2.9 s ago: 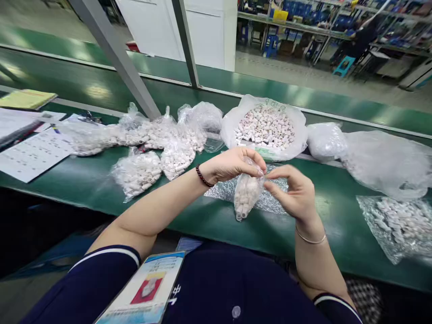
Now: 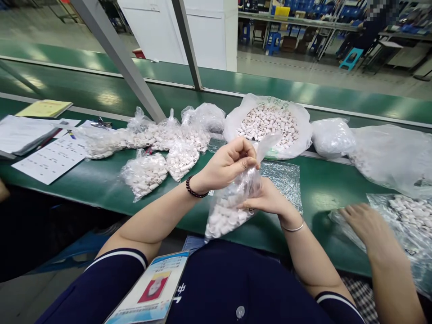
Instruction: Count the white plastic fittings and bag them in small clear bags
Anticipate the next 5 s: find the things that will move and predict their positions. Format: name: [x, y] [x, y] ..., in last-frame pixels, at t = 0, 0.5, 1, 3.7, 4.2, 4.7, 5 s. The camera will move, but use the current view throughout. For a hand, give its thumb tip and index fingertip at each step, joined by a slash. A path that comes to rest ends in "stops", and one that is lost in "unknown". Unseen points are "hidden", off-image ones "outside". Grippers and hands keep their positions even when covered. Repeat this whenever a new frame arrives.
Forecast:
small clear bag of white fittings: [229, 207] [242, 185] [240, 201] [110, 161] stops
left hand: [260, 160]/[249, 160] [249, 198]/[249, 166] [246, 183]/[237, 192] outside unknown
right hand: [238, 206]/[240, 189] [240, 184]/[247, 193] [229, 197]/[232, 199] unknown

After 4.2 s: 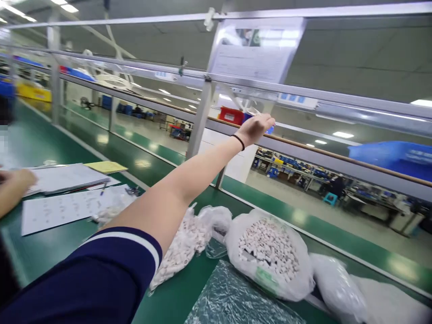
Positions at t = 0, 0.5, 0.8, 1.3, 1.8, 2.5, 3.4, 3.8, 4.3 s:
left hand: [263, 125]/[268, 128] [273, 141]/[267, 139] [277, 163]/[292, 149] [234, 311]/[242, 307] [225, 292]/[233, 283] [223, 284]/[228, 265] [224, 285]/[231, 275] [223, 284]/[230, 278] [224, 284]/[231, 280]

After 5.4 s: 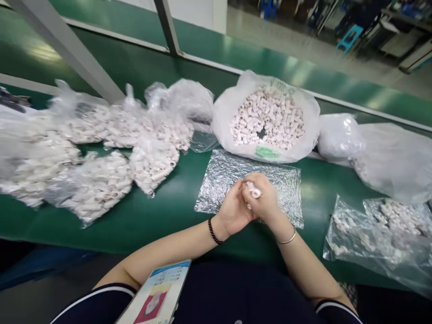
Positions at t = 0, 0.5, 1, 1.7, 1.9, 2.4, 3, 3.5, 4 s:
handful of white plastic fittings: [252, 191] [245, 192] [246, 191] [242, 186] [243, 187] [239, 185] stops
single white plastic fitting: hidden hidden hidden hidden hidden [238, 213] [247, 243] [249, 206] [251, 208]
left hand: [241, 180]/[256, 182] [230, 179]/[243, 179] [229, 179]/[244, 175] [225, 172]/[243, 169] [230, 174]/[247, 169] [219, 171]/[226, 162] [224, 229]/[230, 220] [229, 226]/[233, 221] [223, 235]/[229, 223]
right hand: [245, 182]/[243, 179] [251, 196]/[250, 183] [271, 191]/[271, 177] [266, 194]/[265, 172] [263, 192]/[260, 173] [268, 190]/[266, 174] [247, 244]/[246, 237] [250, 211]/[252, 203] [252, 226]/[255, 214]

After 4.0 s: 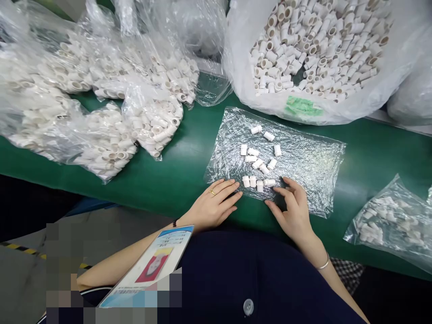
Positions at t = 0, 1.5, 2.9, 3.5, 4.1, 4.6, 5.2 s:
left hand: [236, 205]/[242, 194] [242, 206]/[247, 196] [256, 220]/[260, 220] stops
right hand: [269, 200]/[274, 189] [264, 200]/[260, 193] [289, 64]/[299, 56] [287, 68]/[293, 60] [289, 63]/[300, 55] [294, 64]/[303, 58] [294, 70]/[303, 57]

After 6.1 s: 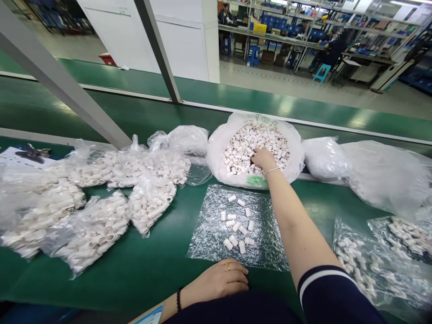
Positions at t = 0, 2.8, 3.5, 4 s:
handful of white plastic fittings: [258, 160] [263, 199] [251, 244] [255, 238]
left hand: [244, 291]/[249, 290] [238, 221]/[252, 220] [243, 224]/[254, 220] [240, 225]/[251, 221]
right hand: [254, 157]/[254, 152] [248, 208]/[248, 204] [241, 246]/[239, 240] [250, 242]/[253, 238]

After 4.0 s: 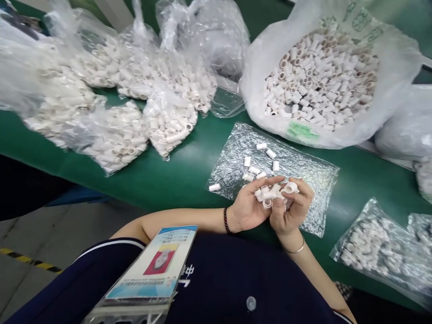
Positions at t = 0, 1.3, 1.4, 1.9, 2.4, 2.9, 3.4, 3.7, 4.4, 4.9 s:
handful of white plastic fittings: [275, 193] [273, 182] [272, 182] [274, 181] [279, 181] [275, 183] stops
single white plastic fitting: hidden hidden hidden [202, 158] [202, 158] [193, 155] [201, 154] [202, 155] [240, 173] [240, 173]
single white plastic fitting: [214, 187] [214, 187] [214, 187] [214, 187] [214, 187] [214, 187] [214, 187] [214, 187] [214, 187] [221, 199]
single white plastic fitting: hidden hidden hidden hidden hidden [265, 226] [275, 218] [281, 214] [293, 205] [293, 213]
left hand: [268, 178]/[284, 179] [262, 165]/[279, 160] [257, 163]/[278, 158] [267, 169]/[274, 154] [270, 176]/[282, 157] [191, 156]/[189, 145] [198, 163]/[198, 146] [199, 156]/[203, 152] [217, 197]/[226, 175] [230, 201]/[239, 171]
right hand: [277, 199]/[282, 196] [317, 193]/[302, 170] [319, 191]/[303, 169] [321, 191]/[305, 167] [315, 202]/[316, 173] [315, 201]/[322, 182] [257, 227]/[258, 218] [257, 224]/[257, 220] [284, 206]/[289, 199] [290, 216]/[293, 205]

